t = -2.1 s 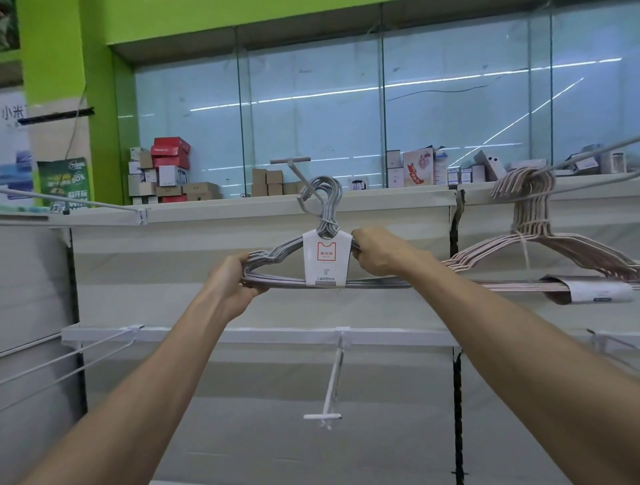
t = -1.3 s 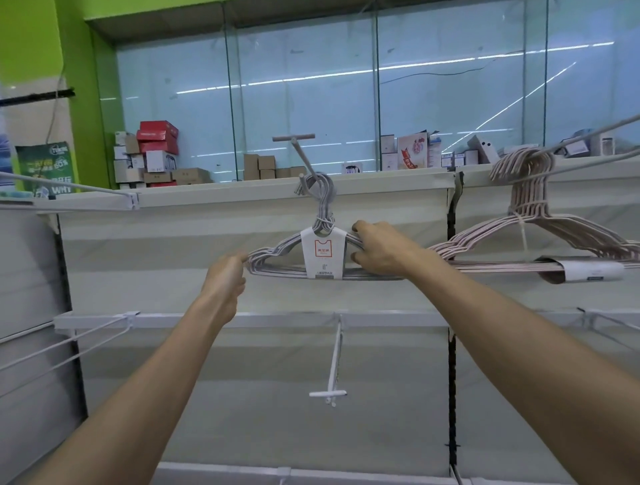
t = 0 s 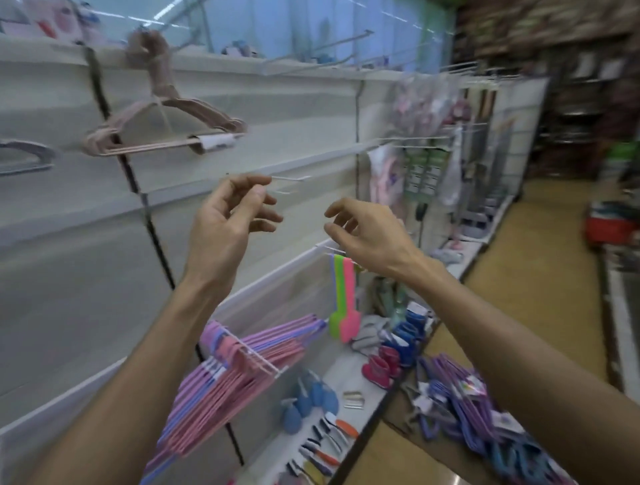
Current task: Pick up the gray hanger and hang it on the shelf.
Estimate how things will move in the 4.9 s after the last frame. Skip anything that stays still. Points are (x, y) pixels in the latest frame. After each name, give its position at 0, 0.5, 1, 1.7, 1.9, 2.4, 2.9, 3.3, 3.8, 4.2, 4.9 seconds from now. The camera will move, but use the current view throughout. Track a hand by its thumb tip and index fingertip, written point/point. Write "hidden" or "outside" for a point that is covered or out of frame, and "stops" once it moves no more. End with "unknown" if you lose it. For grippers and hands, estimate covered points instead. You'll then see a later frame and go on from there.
gray hanger bundle with white label: hidden (425, 403) (425, 403) (425, 403) (425, 403) (425, 403) (425, 404) (434, 404) (434, 399) (432, 387) (445, 297)
left hand: (260, 189)/(271, 183) (410, 198)/(417, 195) (463, 200)/(468, 197) (442, 301)/(444, 299) (433, 341)/(435, 339) (421, 383)/(423, 380) (415, 391)/(418, 390) (415, 393)/(421, 391) (426, 391)/(426, 388) (424, 377)/(425, 376) (435, 289)/(437, 290)
right hand: (325, 225)/(325, 216) (460, 235)/(458, 234) (490, 235)/(488, 235) (468, 321)/(466, 320) (462, 356)/(460, 355) (446, 408)/(446, 404) (444, 419)/(443, 412) (451, 410)/(454, 412) (456, 408)/(457, 408) (453, 397)/(453, 399) (482, 292)/(470, 294)

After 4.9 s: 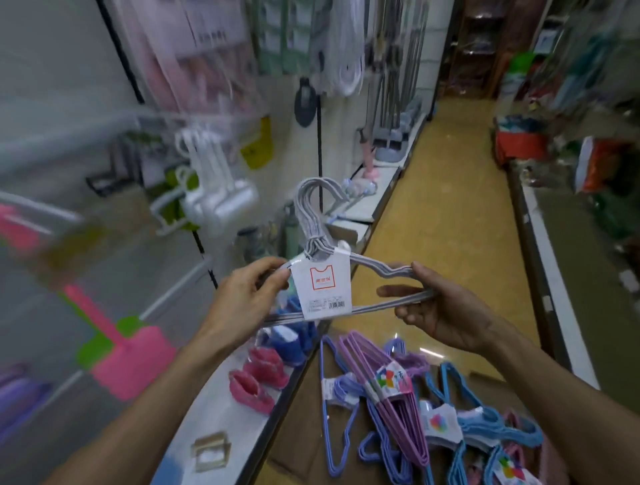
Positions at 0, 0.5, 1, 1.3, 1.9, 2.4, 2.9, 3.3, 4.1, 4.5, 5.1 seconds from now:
left hand: (288, 269)/(297, 267) outside unknown

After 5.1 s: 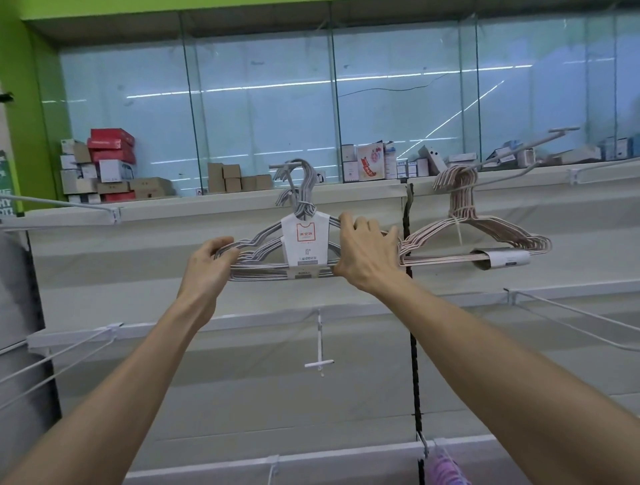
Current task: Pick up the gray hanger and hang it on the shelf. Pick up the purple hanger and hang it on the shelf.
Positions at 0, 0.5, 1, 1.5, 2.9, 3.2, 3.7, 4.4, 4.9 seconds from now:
gray hanger bundle with white label: (306, 240) (303, 256) (310, 260) (390, 277) hidden hidden hidden hidden hidden
left hand: (236, 251)/(236, 240) (241, 270)/(239, 260) (240, 266)/(240, 255) (448, 281)/(466, 271) unknown
right hand: (339, 263)/(346, 225) (325, 286)/(340, 242) (343, 276)/(356, 242) (581, 350)/(578, 352) unknown

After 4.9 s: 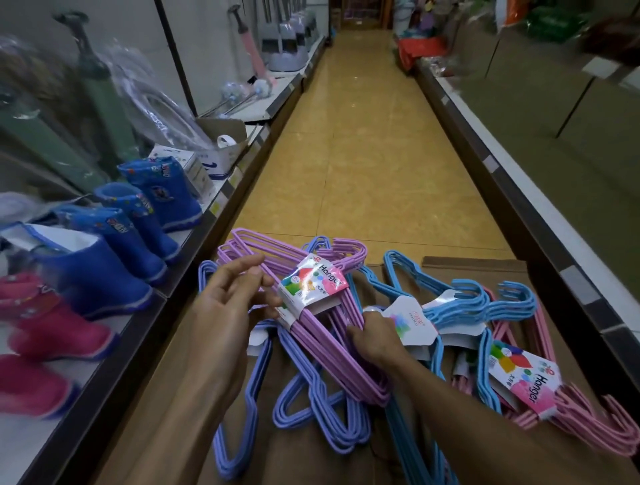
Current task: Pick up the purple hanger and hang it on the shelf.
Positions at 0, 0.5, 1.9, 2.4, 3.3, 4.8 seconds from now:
purple hanger bundle with colorful label: (311, 284) (309, 280) (305, 272) (313, 276) (286, 77) hidden
left hand: (258, 270)/(267, 256) (277, 264)/(285, 252) (288, 300)/(298, 306) (237, 260)/(254, 266) outside/(184, 18) unknown
right hand: (351, 323)/(358, 328) (343, 318)/(349, 320) (344, 326)/(344, 317) (368, 313)/(363, 300) (424, 110)/(395, 44) unknown

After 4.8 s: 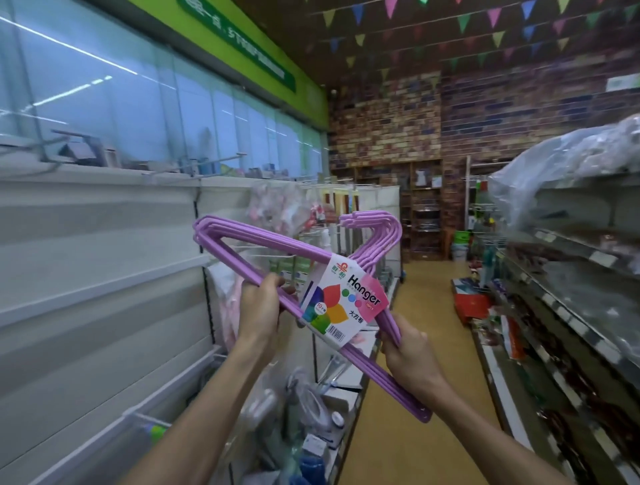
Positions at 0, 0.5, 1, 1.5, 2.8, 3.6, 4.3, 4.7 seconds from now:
purple hanger bundle with colorful label: (342, 300) (256, 323) outside hidden hidden hidden hidden hidden
left hand: (282, 278)/(286, 282) (149, 290)/(153, 290) unknown
right hand: (385, 333)/(374, 324) (311, 353)/(296, 340) (120, 442)/(80, 411) unknown

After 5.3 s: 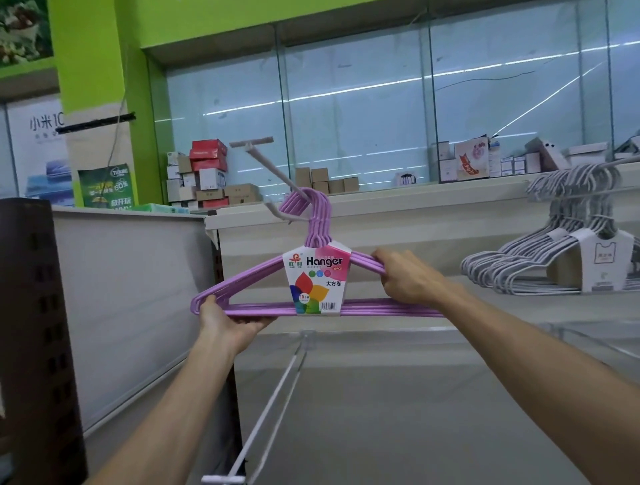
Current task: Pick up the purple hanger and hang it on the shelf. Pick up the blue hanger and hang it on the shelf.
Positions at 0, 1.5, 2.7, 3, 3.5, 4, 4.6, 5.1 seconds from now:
purple hanger bundle with colorful label: (317, 280) (555, 459) hidden hidden hidden hidden hidden hidden
left hand: (229, 289)/(244, 298) outside unknown
right hand: (390, 277)/(375, 270) outside unknown

